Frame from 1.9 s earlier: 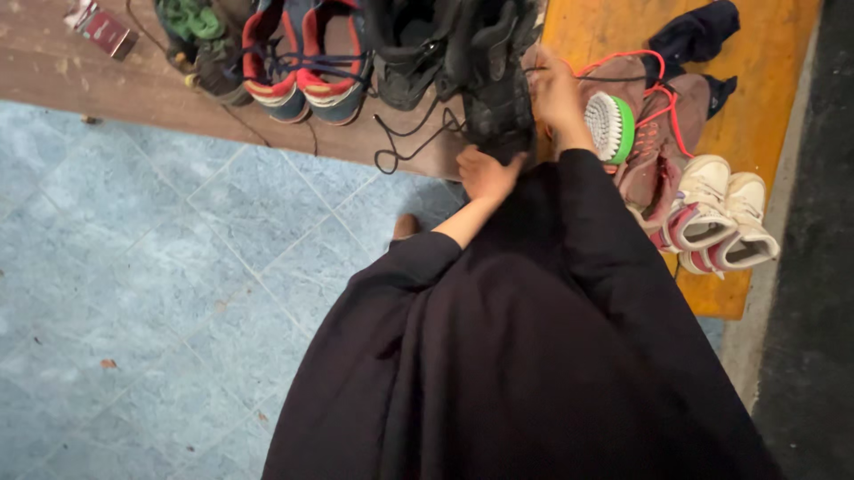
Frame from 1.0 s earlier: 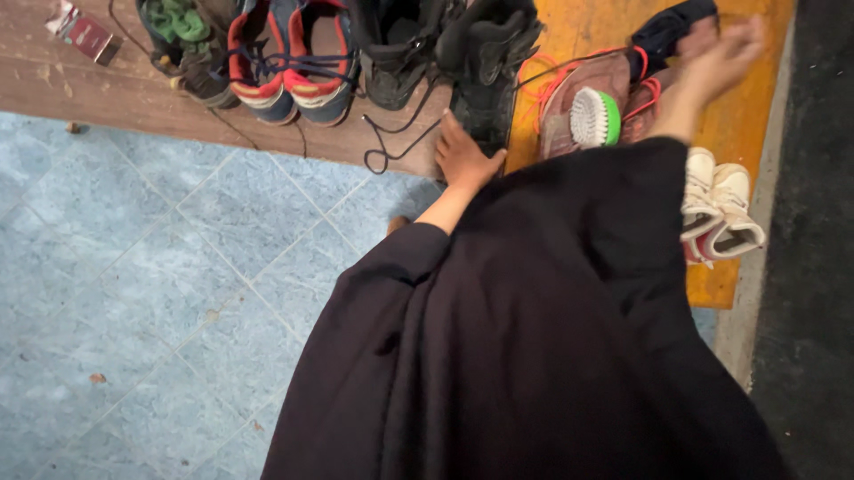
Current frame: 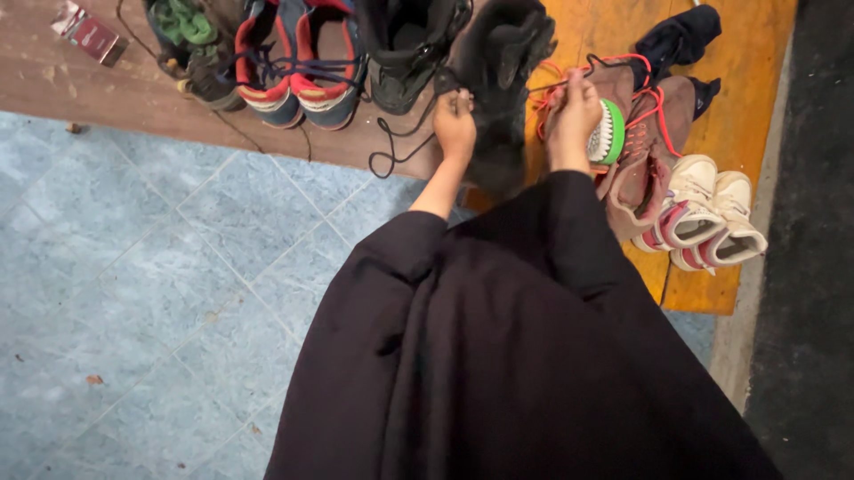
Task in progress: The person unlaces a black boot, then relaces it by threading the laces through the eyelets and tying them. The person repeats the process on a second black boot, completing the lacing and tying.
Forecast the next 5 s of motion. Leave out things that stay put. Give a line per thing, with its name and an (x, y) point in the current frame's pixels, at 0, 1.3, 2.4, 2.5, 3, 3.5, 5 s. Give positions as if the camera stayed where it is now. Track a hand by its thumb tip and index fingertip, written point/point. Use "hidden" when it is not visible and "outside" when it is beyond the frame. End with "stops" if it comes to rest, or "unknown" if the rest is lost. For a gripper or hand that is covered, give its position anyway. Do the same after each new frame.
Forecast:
black shoelace: (514, 91) (410, 132) (411, 129) (414, 130) (414, 128) (413, 129) (440, 81)
left hand: (463, 93)/(462, 96) (453, 90)/(451, 86) (469, 68)/(471, 69) (459, 72)/(463, 66) (469, 75)/(473, 72) (475, 71)/(478, 68) (512, 66)/(501, 41)
right hand: (578, 73)/(573, 80) (493, 109)/(540, 78) (536, 79)/(529, 50) (545, 54)/(557, 22) (519, 35)/(542, 22) (520, 46)/(549, 43) (531, 25)/(553, 31)

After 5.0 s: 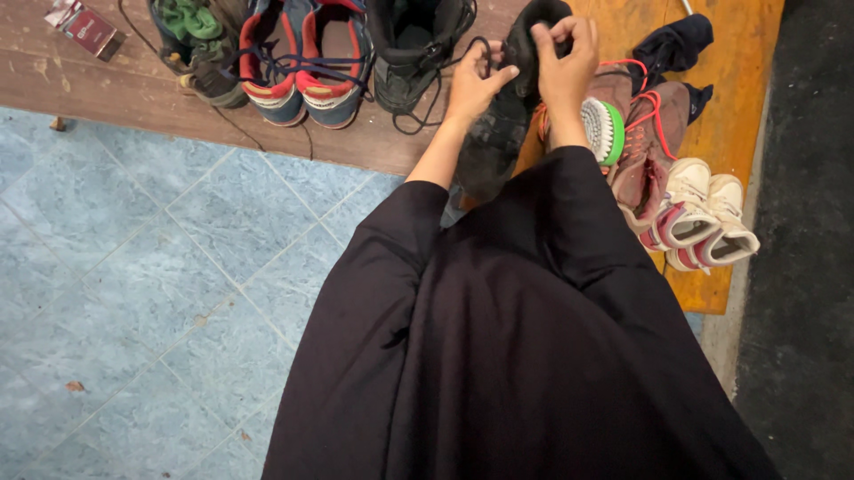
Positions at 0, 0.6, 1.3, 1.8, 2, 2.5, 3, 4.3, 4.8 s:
black boot: (510, 99) (507, 98) (512, 98) (527, 89) (516, 85) (507, 100) (510, 98) (524, 97) (514, 95)
black shoelace: (446, 83) (461, 89) (475, 87) (432, 110) (432, 110) (437, 107) (466, 106) (553, 109) (535, 103)
left hand: (517, 69)/(507, 44) (466, 46)/(477, 37) (442, 56)/(455, 54) (520, 107)/(505, 78) (509, 103)/(490, 86) (492, 99)/(490, 84) (484, 85)/(483, 90) (524, 98)/(508, 82) (499, 111)/(507, 113)
right hand: (538, 29)/(559, 35) (530, 41)/(539, 30) (582, 43)/(588, 32) (573, 52)/(580, 41) (555, 50)/(562, 39) (530, 56)/(575, 25) (527, 114)/(529, 111) (651, 48)/(633, 57) (704, 28)/(695, 35)

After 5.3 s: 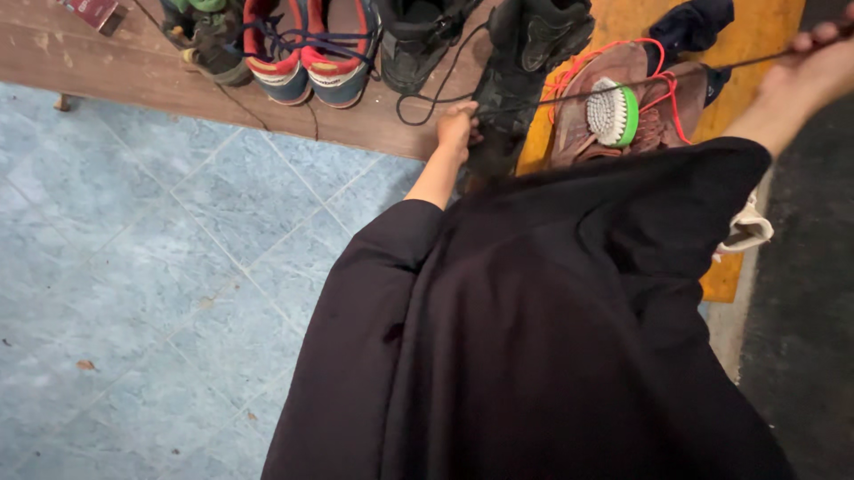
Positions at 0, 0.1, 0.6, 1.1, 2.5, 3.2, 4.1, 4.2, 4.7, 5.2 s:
black shoelace: (560, 99) (563, 102) (509, 94) (507, 101) (542, 84) (555, 78) (559, 77) (559, 75) (617, 91) (519, 80)
left hand: (472, 108)/(475, 105) (469, 108)/(473, 105) (512, 72)/(497, 39) (513, 73)/(514, 38) (571, 38)/outside (580, 45)/(571, 7) (575, 48)/(567, 9) (569, 48)/(567, 12) (549, 46)/(556, 10) (532, 37)/(541, 1)
right hand: outside/(845, 21) outside (548, 73)/(550, 58) (531, 92)/(533, 88) (535, 71)/(534, 77) (550, 60)/(554, 72) (560, 66)/(560, 69) (578, 60)/(577, 61) (814, 145)/(819, 136) (614, 45)/(603, 47)

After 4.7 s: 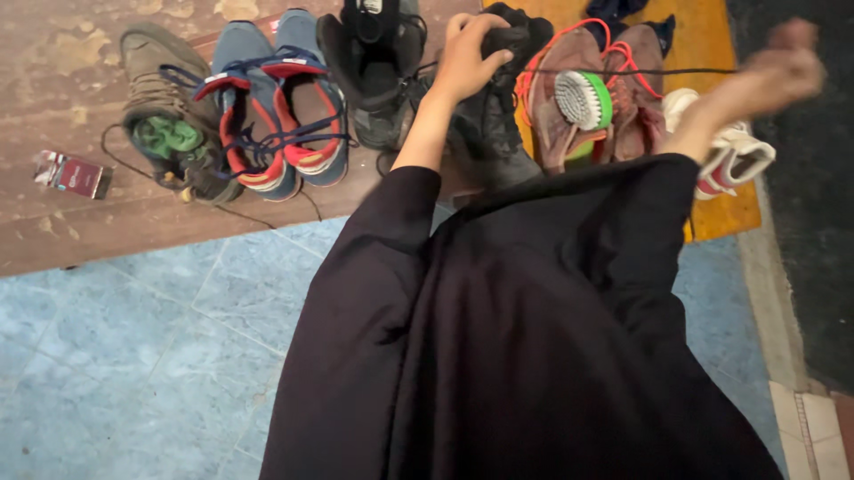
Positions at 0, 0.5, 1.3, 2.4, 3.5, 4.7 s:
black boot: (491, 96) (483, 96) (468, 96) (460, 110) (444, 87) (444, 87)
black shoelace: (587, 71) (490, 98) (512, 41) (423, 114) (417, 104) (462, 112)
left hand: (506, 56)/(501, 23) (487, 55)/(484, 21) (486, 131)/(440, 91) (346, 117)/(353, 89) (379, 82)/(397, 79) (391, 160)/(391, 167)
right hand: (807, 49)/(807, 37) (569, 34)/(558, 39) (564, 14)/(546, 25) (455, 6)/(468, 4) (426, 83)/(411, 94) (563, 15)/(553, 8)

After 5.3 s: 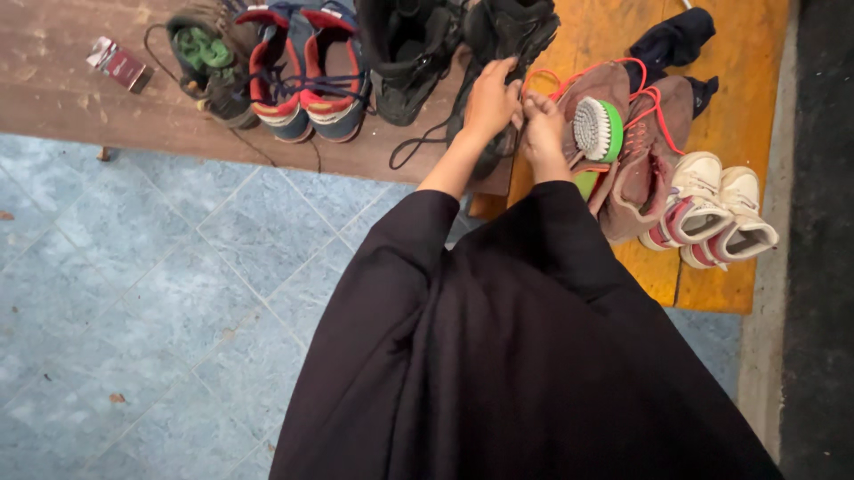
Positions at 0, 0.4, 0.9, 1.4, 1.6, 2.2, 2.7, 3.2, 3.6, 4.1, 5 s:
black boot: (499, 75) (497, 77) (478, 68) (488, 71) (495, 77) (474, 70) (477, 77) (479, 79) (481, 81) (480, 76) (488, 85)
black shoelace: (518, 96) (519, 86) (506, 71) (494, 81) (500, 84) (496, 79) (504, 82) (503, 86) (512, 88) (511, 80) (499, 96)
left hand: (518, 79)/(515, 58) (531, 69)/(519, 63) (501, 52)/(491, 58) (485, 55)/(488, 68) (491, 58)/(493, 70) (487, 62)/(488, 71) (492, 67)/(492, 76) (496, 71)/(497, 77) (505, 78)/(502, 81) (508, 77)/(504, 79) (484, 146)/(440, 114)
right hand: (530, 98)/(528, 90) (526, 88)/(526, 83) (511, 70)/(516, 72) (499, 85)/(504, 86) (504, 88)/(509, 90) (509, 81)/(511, 80) (521, 87)/(521, 88) (511, 85)/(522, 84) (523, 95)/(531, 82) (524, 79)/(529, 80) (532, 90)/(533, 94)

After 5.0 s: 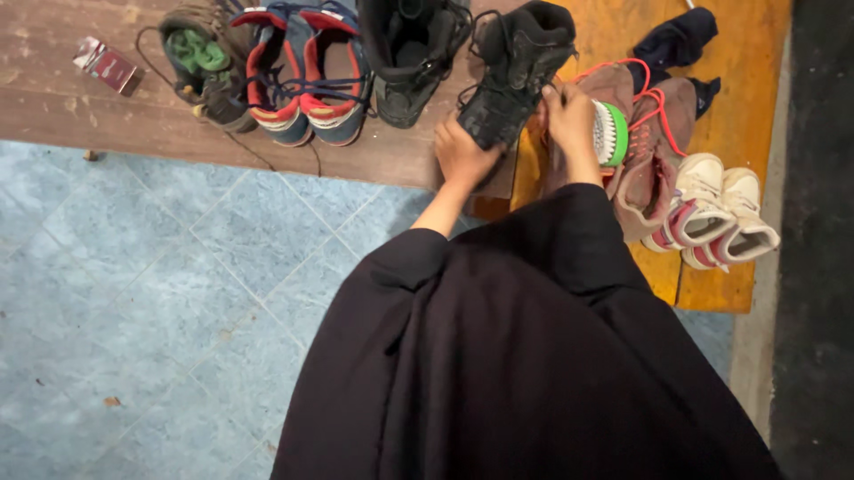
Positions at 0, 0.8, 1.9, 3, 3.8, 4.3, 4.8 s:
black shoelace: (514, 93) (512, 93) (516, 94) (510, 80) (523, 76) (515, 67) (511, 73)
left hand: (499, 144)/(455, 111) (480, 107)/(465, 80) (499, 93)/(486, 79) (490, 67)/(484, 62) (440, 53)/(444, 37) (397, 119)/(413, 113) (483, 89)/(483, 95)
right hand: (548, 88)/(549, 92) (574, 75)/(568, 78) (527, 101)/(529, 100) (555, 57)/(549, 66) (622, 38)/(619, 26) (709, 32)/(718, 29) (694, 41)/(701, 43)

